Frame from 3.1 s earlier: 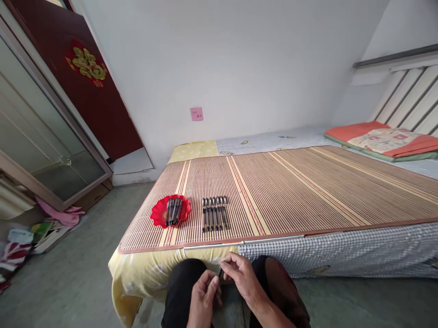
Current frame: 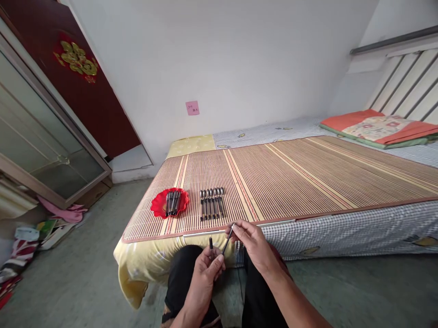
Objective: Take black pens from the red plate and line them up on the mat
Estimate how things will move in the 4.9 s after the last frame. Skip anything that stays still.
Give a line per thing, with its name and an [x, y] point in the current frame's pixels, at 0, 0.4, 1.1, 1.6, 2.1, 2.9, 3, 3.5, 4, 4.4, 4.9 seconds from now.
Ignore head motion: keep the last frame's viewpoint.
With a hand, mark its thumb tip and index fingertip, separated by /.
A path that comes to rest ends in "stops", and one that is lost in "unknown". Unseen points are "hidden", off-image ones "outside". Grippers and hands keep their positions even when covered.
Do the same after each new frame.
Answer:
black pen with clear barrel: [211, 249] [216, 244] [227, 208] stops
left hand: [225, 253]/[222, 257] [220, 244]/[225, 248] [192, 249]/[193, 245] [195, 250]/[198, 246] stops
right hand: [232, 225]/[227, 228] [214, 240]/[219, 244] [226, 197]/[228, 200] [225, 198]/[228, 201] [230, 207]/[228, 204] stops

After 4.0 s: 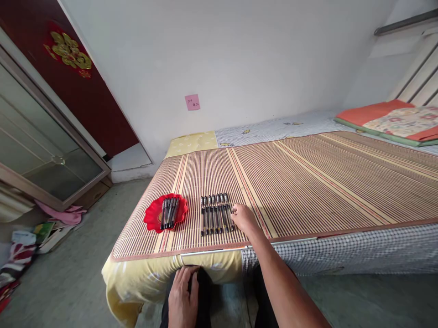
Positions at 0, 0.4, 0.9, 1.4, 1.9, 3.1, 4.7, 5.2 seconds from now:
left hand: [196, 274]/[200, 270] [196, 274]/[200, 269] [195, 274]/[200, 270] [195, 274]/[200, 270] [196, 274]/[200, 270] [196, 274]/[200, 270] [185, 269]/[188, 267] [166, 215]/[167, 215]
right hand: [234, 215]/[231, 212] [234, 214]/[231, 212] [233, 214]/[231, 213] [234, 218]/[232, 214] [234, 220]/[232, 214] [237, 219]/[232, 219] [235, 211]/[239, 220] [222, 324]/[220, 316]

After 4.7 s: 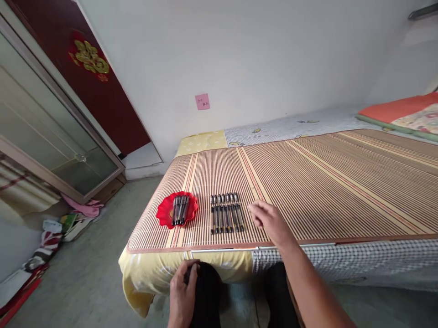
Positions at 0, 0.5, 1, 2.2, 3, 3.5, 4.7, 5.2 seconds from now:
black pen with clear barrel: hidden [175, 207] hidden [243, 313] [220, 273] [220, 273] [221, 274] [214, 267]
clear and black pen cap: hidden hidden hidden [285, 225] [240, 196] stops
left hand: [195, 264]/[198, 262] [177, 211]/[177, 212] unknown
right hand: [246, 211]/[250, 220] [231, 321]/[228, 313] [235, 315]/[230, 309] [278, 224]/[275, 230] [238, 195]/[241, 196] [239, 195]/[241, 197] [240, 194]/[240, 197] [230, 212]/[229, 214]

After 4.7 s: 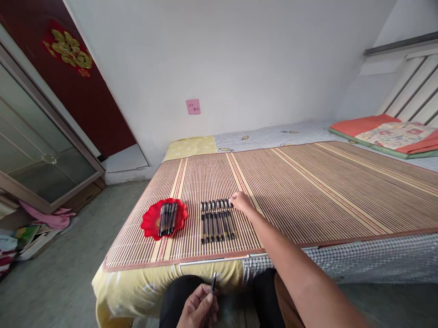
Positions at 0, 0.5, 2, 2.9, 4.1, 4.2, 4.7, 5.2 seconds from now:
black pen with clear barrel: [213, 288] [206, 282] [218, 327] outside [232, 278] [242, 254] [241, 221] [236, 222]
left hand: [211, 293]/[213, 297] [208, 285]/[206, 287] [217, 313]/[225, 324] [217, 315]/outside [222, 289]/[225, 280] [209, 288]/[210, 278] [193, 289]/[197, 282] [193, 287]/[197, 282]
right hand: [231, 201]/[231, 203] [222, 220]/[221, 222] [217, 295]/[213, 297] unknown

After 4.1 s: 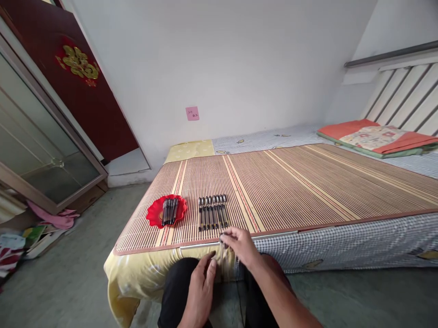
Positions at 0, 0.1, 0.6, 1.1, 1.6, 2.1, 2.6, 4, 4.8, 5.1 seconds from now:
black pen with clear barrel: [223, 252] [232, 236] [234, 212] [230, 214] stops
left hand: [215, 259]/[218, 256] [205, 261]/[206, 256] [192, 265]/[195, 262] stops
right hand: [220, 234]/[221, 236] [228, 219]/[228, 221] [228, 202]/[229, 205] [232, 210]/[230, 208] [230, 211]/[229, 207] [230, 212]/[230, 208] [235, 215]/[232, 212] [233, 215]/[229, 215] stops

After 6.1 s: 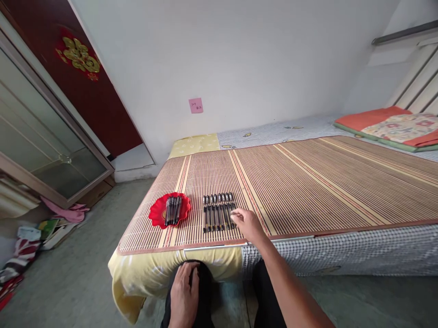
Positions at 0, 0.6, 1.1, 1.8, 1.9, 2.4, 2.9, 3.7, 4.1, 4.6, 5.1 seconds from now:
black pen with clear barrel: hidden [167, 210] [167, 205] [223, 276] [226, 279] [221, 288] [203, 267] [202, 264] [202, 264] [203, 264] [203, 269]
clear and black pen cap: hidden hidden hidden [226, 251] [227, 252] [257, 220] [239, 192] [235, 196] stops
left hand: [196, 269]/[200, 265] [176, 227]/[178, 226] [172, 206]/[167, 207] [227, 284]/[221, 286] [231, 287]/[227, 283] [224, 288]/[220, 295] [205, 269]/[207, 271] [204, 267]/[207, 268] [204, 267]/[207, 269] [204, 267]/[206, 268] [206, 269]/[207, 270]
right hand: [232, 217]/[228, 217] [222, 316]/[226, 321] unknown

